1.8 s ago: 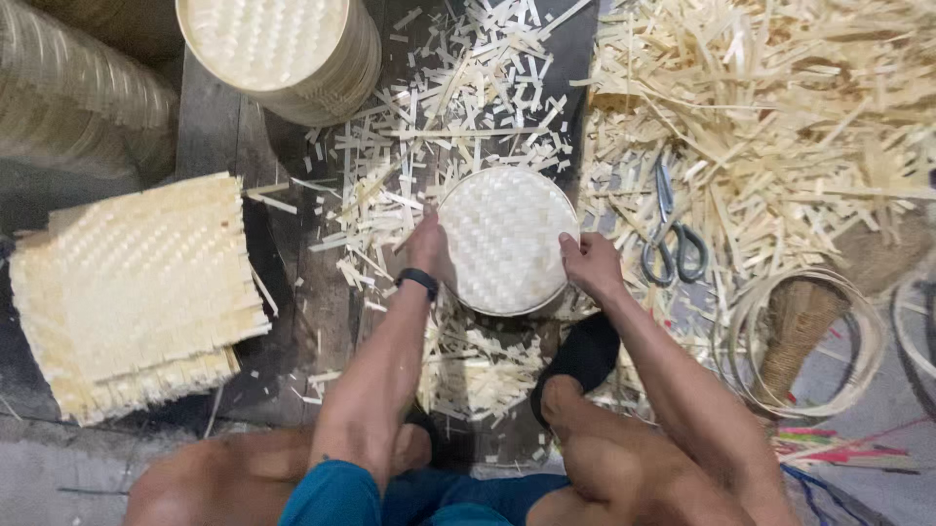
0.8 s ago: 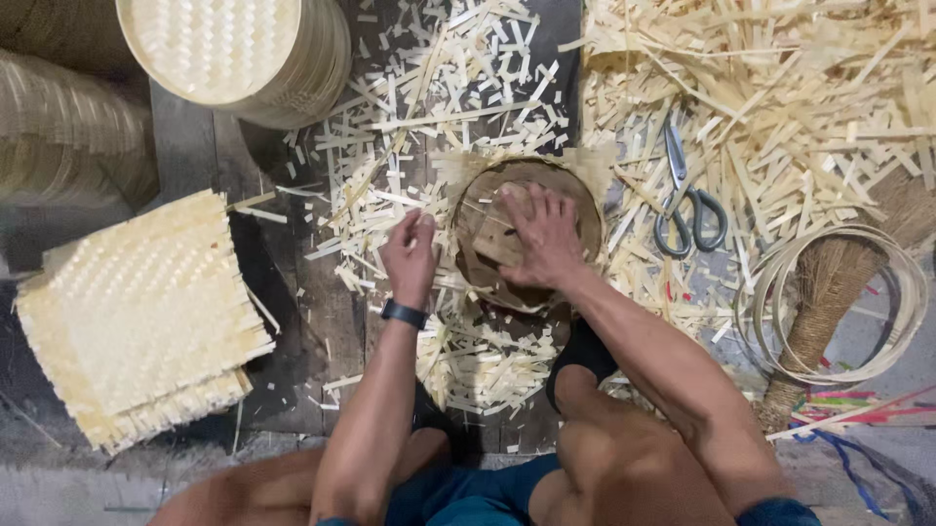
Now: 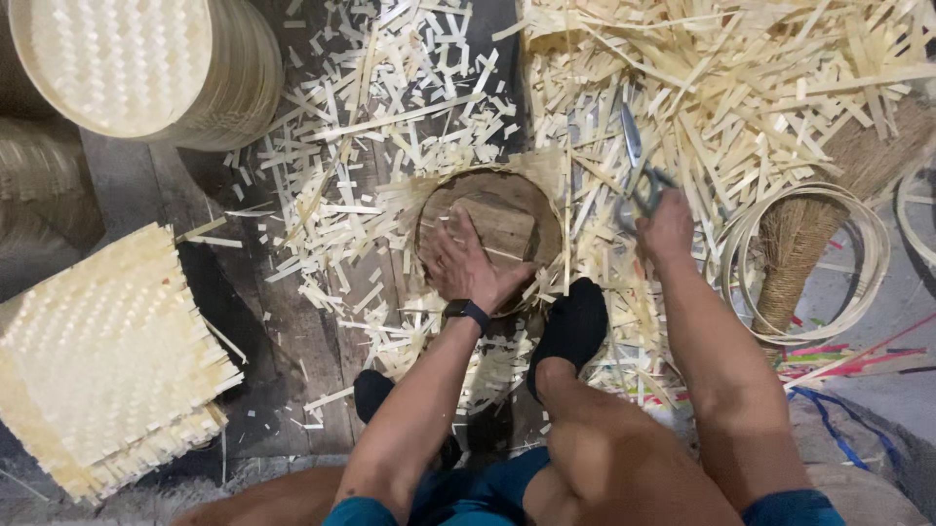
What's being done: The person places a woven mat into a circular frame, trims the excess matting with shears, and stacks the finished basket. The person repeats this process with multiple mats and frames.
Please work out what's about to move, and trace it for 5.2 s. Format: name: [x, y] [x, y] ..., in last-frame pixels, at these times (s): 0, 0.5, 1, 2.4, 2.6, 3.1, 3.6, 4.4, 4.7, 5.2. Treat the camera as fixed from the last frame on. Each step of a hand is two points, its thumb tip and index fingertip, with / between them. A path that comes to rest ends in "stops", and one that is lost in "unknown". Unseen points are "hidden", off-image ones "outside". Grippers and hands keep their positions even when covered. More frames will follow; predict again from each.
round woven bamboo tray: [490, 241] [467, 233] [474, 238] [479, 249] [480, 251] [469, 253] [465, 256] [461, 255] stops
round wooden mold: [490, 240] [467, 233] [474, 237] [479, 249] [480, 251] [469, 253] [465, 256] [461, 255] stops
metal shears: [641, 172] [613, 217] [586, 238] [573, 212] [563, 209] [561, 209] [561, 213] [539, 201] [513, 199] [535, 214]
left hand: [532, 270]/[456, 207] [512, 242]/[436, 202] [515, 260]/[456, 200] [498, 297]/[484, 213] [495, 303]/[492, 219] [479, 311]/[489, 227] [495, 303]/[449, 215] [485, 295]/[431, 215] [508, 264]/[435, 221] [502, 281]/[444, 218]
right hand: [640, 218]/[662, 194] [575, 247]/[583, 246] [578, 255]/[610, 237] [572, 231]/[606, 206] [582, 225]/[603, 217] [581, 227]/[596, 216] [585, 226]/[600, 220] [571, 228]/[592, 206] [544, 227]/[563, 205] [568, 232]/[577, 215]

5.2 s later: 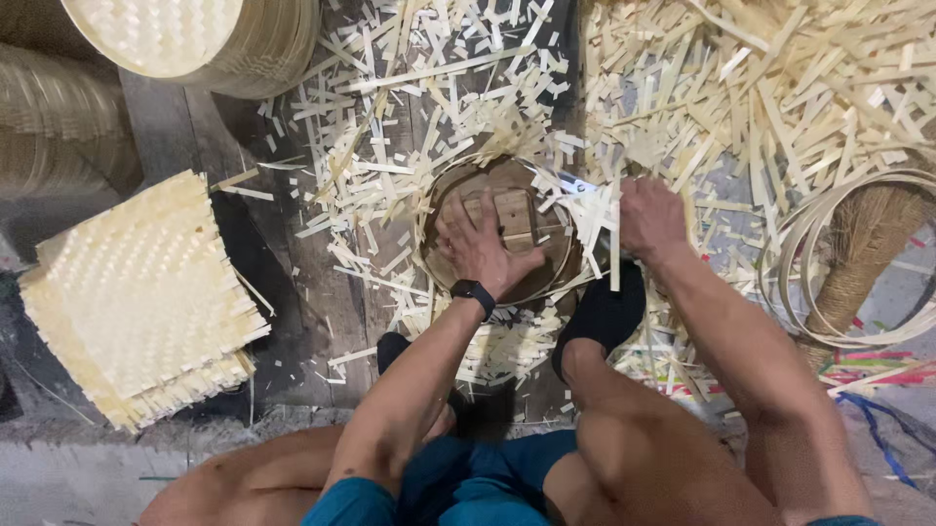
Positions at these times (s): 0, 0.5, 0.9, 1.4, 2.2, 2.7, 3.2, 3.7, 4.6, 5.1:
round woven bamboo tray: [497, 228] [498, 230] [499, 232] [492, 233] [498, 231] [494, 236] [500, 239] [520, 249] [521, 245] [518, 208]
round wooden mold: [497, 228] [499, 230] [499, 232] [492, 230] [499, 231] [494, 236] [501, 239] [515, 252] [518, 248] [515, 207]
metal shears: [585, 188] [600, 183] [597, 183] [591, 177] [593, 179] [580, 176] [676, 156] [723, 148] stops
left hand: [542, 259]/[486, 186] [534, 283]/[514, 198] [514, 299]/[530, 211] [541, 236]/[457, 197] [525, 285]/[508, 196] [526, 279]/[478, 186] [523, 290]/[510, 192] [508, 171]/[500, 169] [453, 217]/[448, 217] [464, 248]/[475, 250]
right hand: [619, 211]/[632, 192] [633, 202]/[652, 191] [623, 201]/[644, 183] [609, 194]/[637, 174] [617, 199]/[639, 178] [605, 204]/[635, 169] [661, 144]/[689, 150] [582, 220]/[588, 208] [590, 243]/[593, 240] [581, 243]/[580, 254]

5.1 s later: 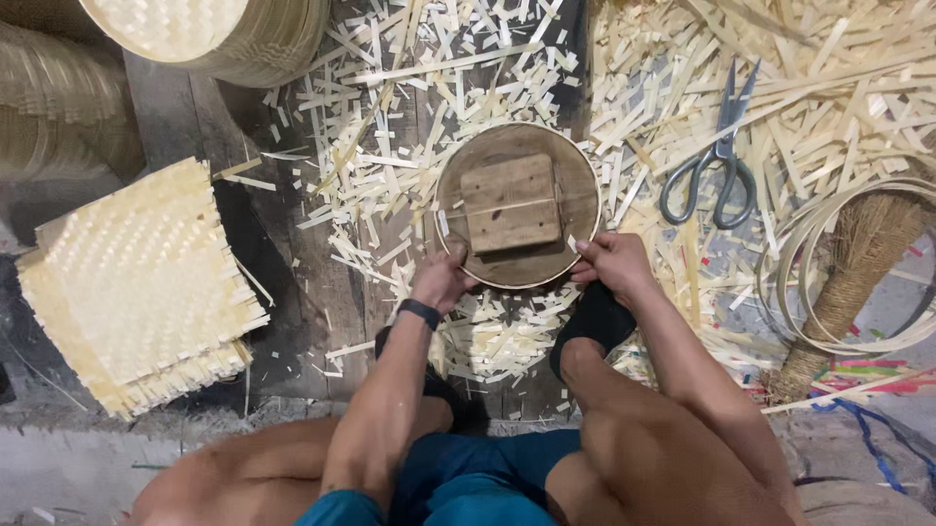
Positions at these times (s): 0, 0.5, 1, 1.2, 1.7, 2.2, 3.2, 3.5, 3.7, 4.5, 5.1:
round woven bamboo tray: [516, 205] [512, 199] [480, 179] [499, 156] [540, 145] [541, 146] [400, 178] [491, 198] [505, 196] stops
round wooden mold: [513, 205] [507, 197] [515, 183] [531, 173] [563, 171] [567, 188] [512, 188] [517, 111] stops
left hand: [462, 244]/[472, 247] [486, 261]/[492, 258] [456, 223]/[452, 212] [473, 208]/[464, 176] [508, 185]/[501, 156] [520, 149]/[521, 142] [285, 145]/[310, 155] [408, 150]/[413, 143] [420, 169]/[412, 159] [433, 257]/[430, 233] [428, 166]/[427, 146]
right hand: [578, 241]/[577, 252] [571, 231]/[564, 244] [511, 258]/[580, 136] [510, 212]/[591, 139] [532, 208]/[586, 148] [521, 231]/[605, 159] [597, 204]/[559, 192] [594, 230]/[594, 218] [588, 234]/[591, 228] [562, 279]/[571, 287] [694, 207]/[740, 183]

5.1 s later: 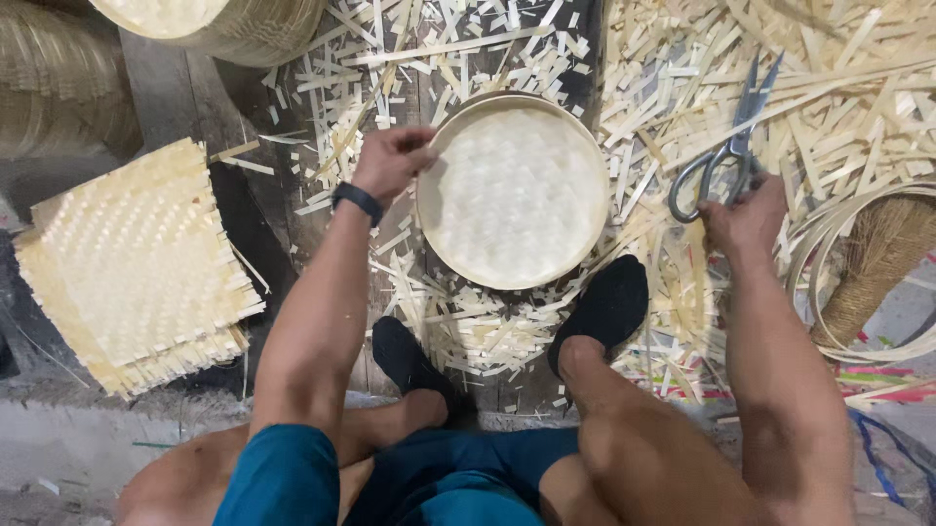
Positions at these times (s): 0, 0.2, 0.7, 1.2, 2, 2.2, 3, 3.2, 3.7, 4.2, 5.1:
round woven bamboo tray: [513, 193] [513, 189] [523, 230] [522, 240] [521, 225] [522, 189] [491, 87] outside outside outside outside
metal shears: [737, 145] [730, 144] [734, 198] [658, 202] [682, 156] [733, 163] stops
square woven bamboo mat: [142, 251] [142, 251] [142, 251] [142, 251] [142, 251] [142, 251] [142, 251] [142, 251] [142, 251] [142, 251] outside
left hand: [431, 153]/[431, 133] [432, 169]/[407, 147] [461, 154]/[469, 140] [483, 149]/[495, 137] [477, 144]/[486, 131] [447, 142]/[451, 122] [413, 183]/[441, 161] [297, 83]/[317, 59] [212, 10]/outside [239, 128]/[159, 91] outside
right hand: [704, 205]/[753, 182] [695, 206]/[744, 190] [694, 245]/[694, 239] [655, 231]/[692, 206] [661, 199]/[705, 193] [696, 207]/[736, 197] [604, 269]/[608, 267] [605, 271]/[607, 268] [601, 268]/[602, 266] [603, 269]/[604, 267] [605, 258]/[610, 256]

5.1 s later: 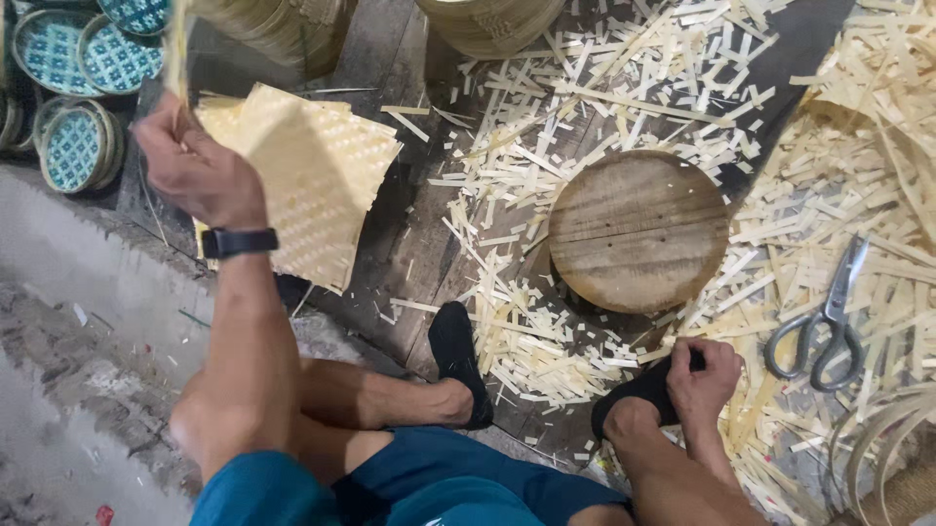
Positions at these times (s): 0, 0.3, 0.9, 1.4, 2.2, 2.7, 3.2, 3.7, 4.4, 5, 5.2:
square woven bamboo mat: [177, 51] [674, 222] [628, 240] [602, 224] [644, 231] stops
thin bamboo hoop: hidden hidden hidden hidden outside [726, 298] [705, 244] [671, 273] [640, 232] stops
left hand: [193, 126]/[195, 119] [559, 302]/[579, 296] [545, 220]/[535, 214] [533, 217]/[516, 201] [669, 176]/[677, 142] [607, 166]/[593, 205] [546, 158]/[537, 197] [551, 180]/[540, 214] [533, 186]/[548, 187] [554, 211]/[551, 197] [553, 210]/[549, 197]
right hand: [681, 342]/[686, 342] [776, 309]/[727, 285] [700, 262]/[714, 268] [812, 322]/[854, 329] outside outside/[908, 289] outside/[911, 310] [880, 252]/[863, 311] [747, 271]/[768, 238] [725, 270]/[745, 257] [722, 267]/[739, 259]

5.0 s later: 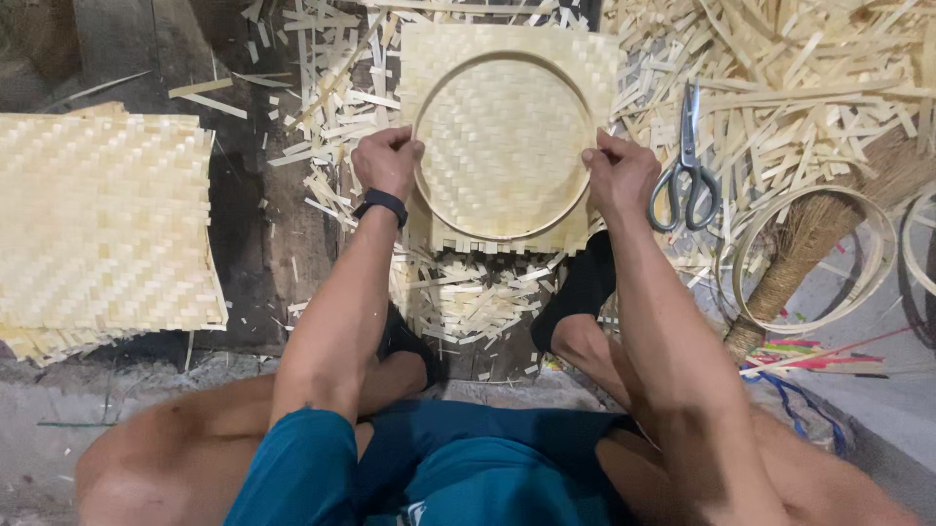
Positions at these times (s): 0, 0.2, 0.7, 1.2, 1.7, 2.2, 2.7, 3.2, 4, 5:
square woven bamboo mat: [506, 139] [506, 139] [506, 139] [506, 139] [525, 131] [528, 137] [529, 139] [505, 158] [505, 172] [504, 127]
thin bamboo hoop: [505, 145] [502, 143] [505, 139] [511, 137] [524, 146] [520, 150] [518, 153] [503, 161] [508, 169] [504, 129]
left hand: [417, 145]/[408, 131] [415, 144]/[407, 131] [418, 144]/[408, 134] [423, 141]/[414, 131] [515, 46]/[512, 41] [513, 42]/[513, 51] [516, 46]/[511, 62] [514, 61]/[492, 81] [479, 49]/[459, 29] [391, 131]/[381, 137]
right hand: [591, 153]/[604, 135] [587, 151]/[600, 139] [592, 146]/[603, 134] [599, 149]/[607, 142] [473, 232]/[472, 169] [485, 230]/[479, 180] [496, 189]/[496, 169] [551, 64]/[554, 65] [484, 40]/[493, 53] [754, 133]/[780, 121]

